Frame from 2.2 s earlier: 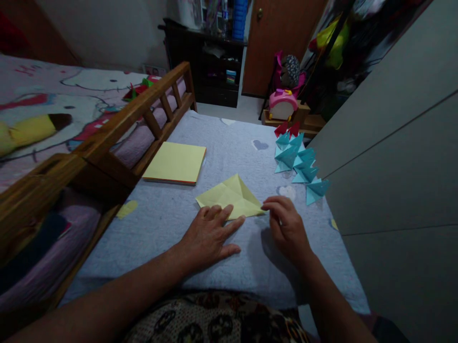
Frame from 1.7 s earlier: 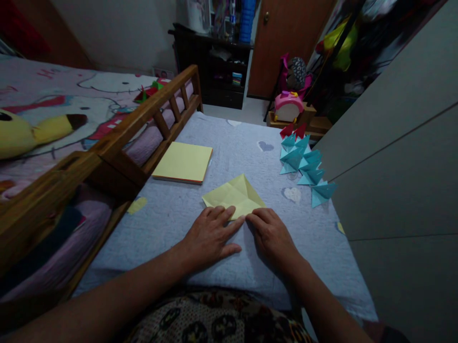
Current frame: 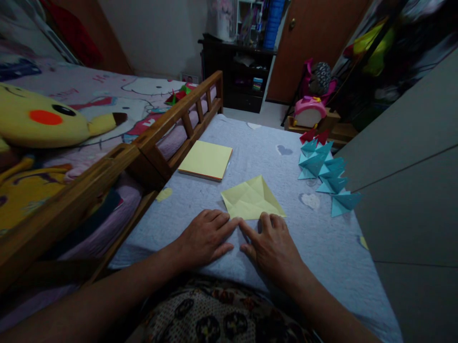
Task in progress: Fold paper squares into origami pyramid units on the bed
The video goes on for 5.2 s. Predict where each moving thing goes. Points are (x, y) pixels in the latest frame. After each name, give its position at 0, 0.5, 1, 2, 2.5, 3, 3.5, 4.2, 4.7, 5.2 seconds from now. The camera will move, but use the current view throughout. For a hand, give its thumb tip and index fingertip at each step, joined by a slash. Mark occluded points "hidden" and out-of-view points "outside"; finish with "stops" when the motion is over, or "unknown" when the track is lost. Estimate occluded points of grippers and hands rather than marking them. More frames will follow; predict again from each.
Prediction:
creased yellow origami paper: (253, 199) (252, 200) (252, 201) (254, 191) (253, 183) (252, 186) (251, 197) (252, 194) stops
left hand: (229, 244)/(238, 222) (228, 241)/(235, 223) (225, 237)/(233, 225) (223, 200)/(237, 195) (240, 198)/(241, 199) (242, 206)/(240, 211) (242, 216)/(241, 223) (248, 210)/(243, 215) (248, 209)/(244, 214) (243, 204)/(245, 195)
right hand: (241, 244)/(239, 219) (264, 240)/(260, 221) (294, 231)/(288, 221) (283, 195)/(282, 197) (268, 200)/(247, 182) (263, 207)/(247, 195) (274, 217)/(268, 219) (275, 217)/(270, 208) (278, 212)/(273, 211) (278, 210)/(276, 211)

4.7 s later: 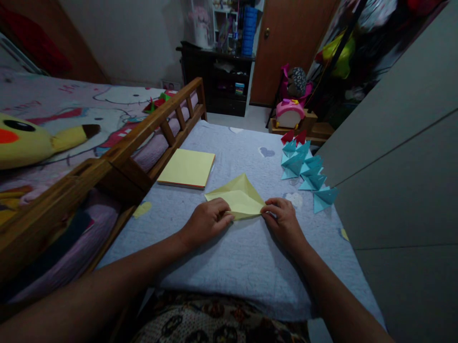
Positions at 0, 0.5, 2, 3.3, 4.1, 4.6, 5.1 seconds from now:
left hand: (232, 215)/(229, 220) (228, 210)/(229, 201) (228, 219)/(228, 212) (231, 222)/(235, 212) (231, 222)/(235, 213) (228, 223)/(238, 212) (233, 227)/(238, 211)

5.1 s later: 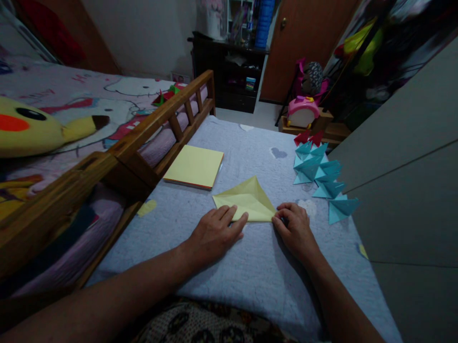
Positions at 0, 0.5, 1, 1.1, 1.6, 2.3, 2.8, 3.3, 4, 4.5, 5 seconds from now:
left hand: (240, 232)/(246, 216) (243, 240)/(245, 219) (244, 247)/(251, 225) (244, 248)/(251, 224) (244, 247)/(252, 224) (245, 247)/(252, 224) (245, 248)/(252, 223) (245, 246)/(252, 223) (244, 245)/(252, 223) (244, 243)/(252, 222) (248, 250)/(256, 222)

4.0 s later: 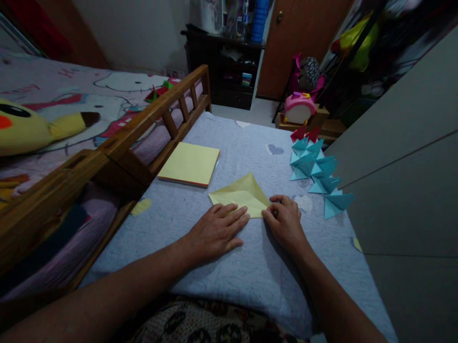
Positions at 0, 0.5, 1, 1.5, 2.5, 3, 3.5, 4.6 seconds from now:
left hand: (241, 242)/(249, 220) (241, 240)/(248, 219) (245, 247)/(252, 219) stops
right hand: (265, 210)/(266, 217) (272, 214)/(270, 215) (276, 213)/(274, 215) (269, 232)/(262, 222) (277, 229)/(269, 215) (276, 214)/(272, 215) (275, 212)/(272, 215) (272, 211)/(274, 214)

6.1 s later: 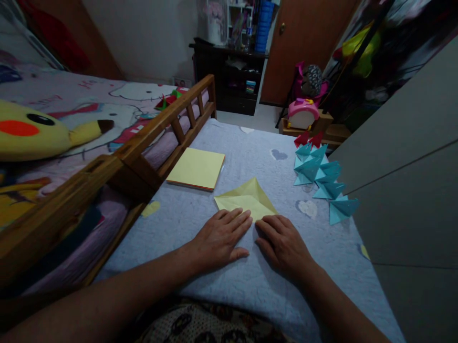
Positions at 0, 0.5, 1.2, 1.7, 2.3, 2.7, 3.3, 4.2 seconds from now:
left hand: (249, 253)/(252, 222) (233, 262)/(241, 224) (220, 250)/(227, 227) (219, 248)/(226, 228) (215, 218)/(227, 201) (217, 215)/(231, 206) (237, 222)/(236, 226) (245, 229)/(251, 229)
right hand: (258, 238)/(254, 229) (250, 245)/(248, 224) (245, 253)/(244, 224) (281, 237)/(282, 224) (254, 220)/(247, 202) (264, 218)/(258, 220) (272, 232)/(268, 232) (277, 233)/(266, 227)

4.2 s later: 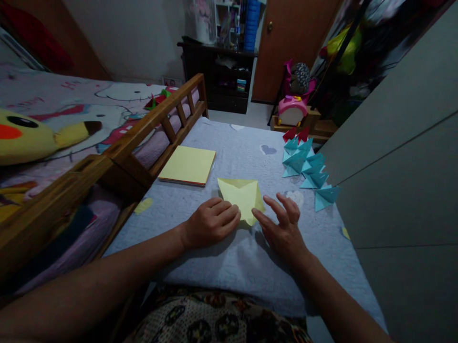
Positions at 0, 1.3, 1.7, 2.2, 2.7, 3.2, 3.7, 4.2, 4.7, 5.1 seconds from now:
left hand: (236, 218)/(241, 219) (233, 214)/(231, 218) (238, 222)/(234, 225) (234, 222)/(232, 225) (234, 209)/(230, 212) (229, 203)/(225, 208) (227, 203)/(225, 208) (227, 202)/(224, 207) (227, 202)/(226, 199) (233, 207)/(232, 212)
right hand: (266, 221)/(255, 216) (268, 218)/(264, 214) (270, 215)/(265, 203) (268, 214)/(262, 213) (267, 214)/(264, 215) stops

